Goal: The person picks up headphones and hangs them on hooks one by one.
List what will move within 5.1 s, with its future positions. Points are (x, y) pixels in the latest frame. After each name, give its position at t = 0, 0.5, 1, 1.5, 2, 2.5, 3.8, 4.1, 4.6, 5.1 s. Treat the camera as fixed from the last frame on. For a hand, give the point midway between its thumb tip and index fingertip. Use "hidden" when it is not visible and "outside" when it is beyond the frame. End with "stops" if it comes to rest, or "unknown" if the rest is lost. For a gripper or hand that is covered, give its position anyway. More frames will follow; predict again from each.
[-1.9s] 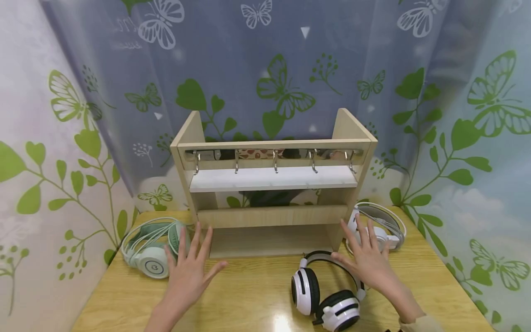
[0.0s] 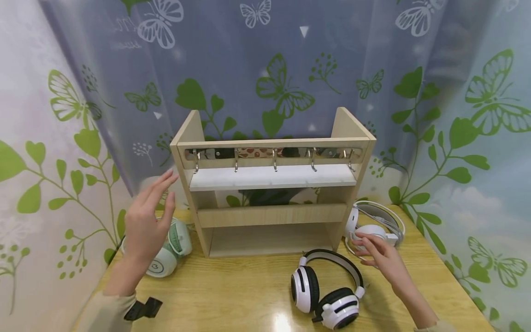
left hand: (180, 183) (183, 170) (191, 156) (204, 152) stops
right hand: (354, 232) (358, 242) (359, 250) (359, 258) (357, 261) (353, 264) (343, 255) (341, 253) (338, 250) (337, 245)

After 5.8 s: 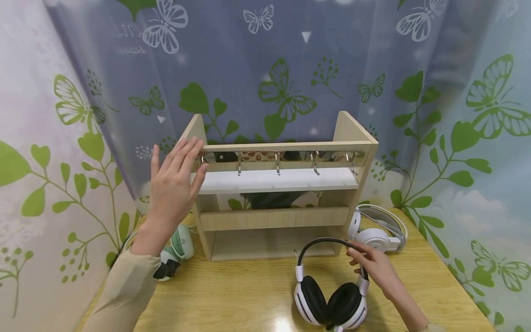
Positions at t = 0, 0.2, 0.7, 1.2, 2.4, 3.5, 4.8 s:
black and white headphones: (330, 290) (331, 288) (335, 284) (339, 280) (347, 268) (352, 259) (349, 247)
right hand: (344, 242) (345, 240) (349, 237) (353, 236) (365, 225) (369, 216) (369, 205)

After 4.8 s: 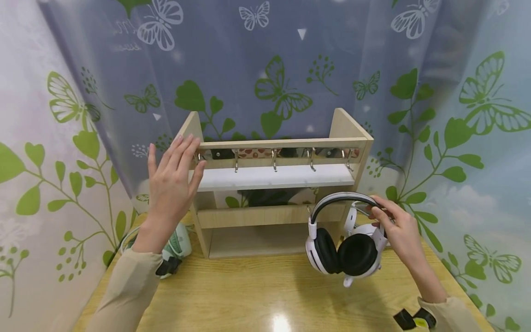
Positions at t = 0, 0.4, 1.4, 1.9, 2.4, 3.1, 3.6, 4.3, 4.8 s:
black and white headphones: (345, 243) (346, 240) (347, 237) (347, 233) (349, 228) (352, 223) (352, 218) stops
right hand: (364, 201) (365, 199) (368, 195) (368, 192) (372, 187) (375, 180) (376, 176) (373, 175) (371, 173)

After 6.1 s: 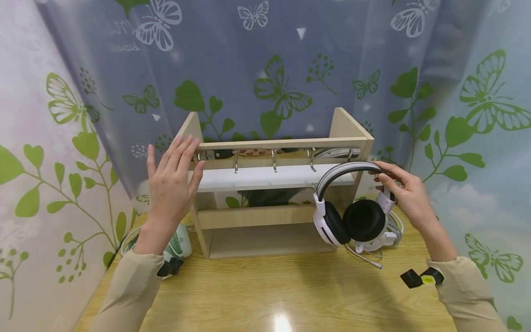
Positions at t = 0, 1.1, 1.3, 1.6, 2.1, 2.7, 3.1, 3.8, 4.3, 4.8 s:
right hand: (370, 169) (375, 176) (376, 177) (378, 179) (390, 179) (397, 184) (393, 189) (385, 207) (375, 219) (372, 222)

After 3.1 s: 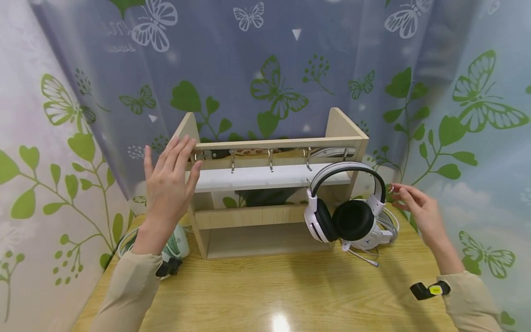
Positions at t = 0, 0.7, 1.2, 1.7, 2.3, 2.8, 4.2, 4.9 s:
all-white headphones: (370, 231) (370, 231) (370, 231) (369, 233) (369, 236) (369, 238) (371, 246) (373, 249)
right hand: (388, 188) (380, 206) (371, 217) (368, 221) (368, 224) (369, 227) (373, 238) (375, 245)

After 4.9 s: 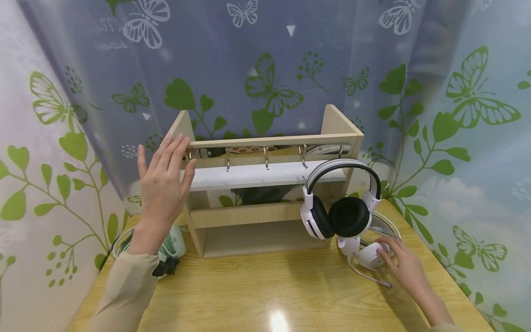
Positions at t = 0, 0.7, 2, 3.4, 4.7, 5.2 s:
all-white headphones: (368, 245) (370, 250) (376, 262) stops
right hand: (371, 241) (374, 248) (386, 257) (400, 217) (399, 236) (395, 239)

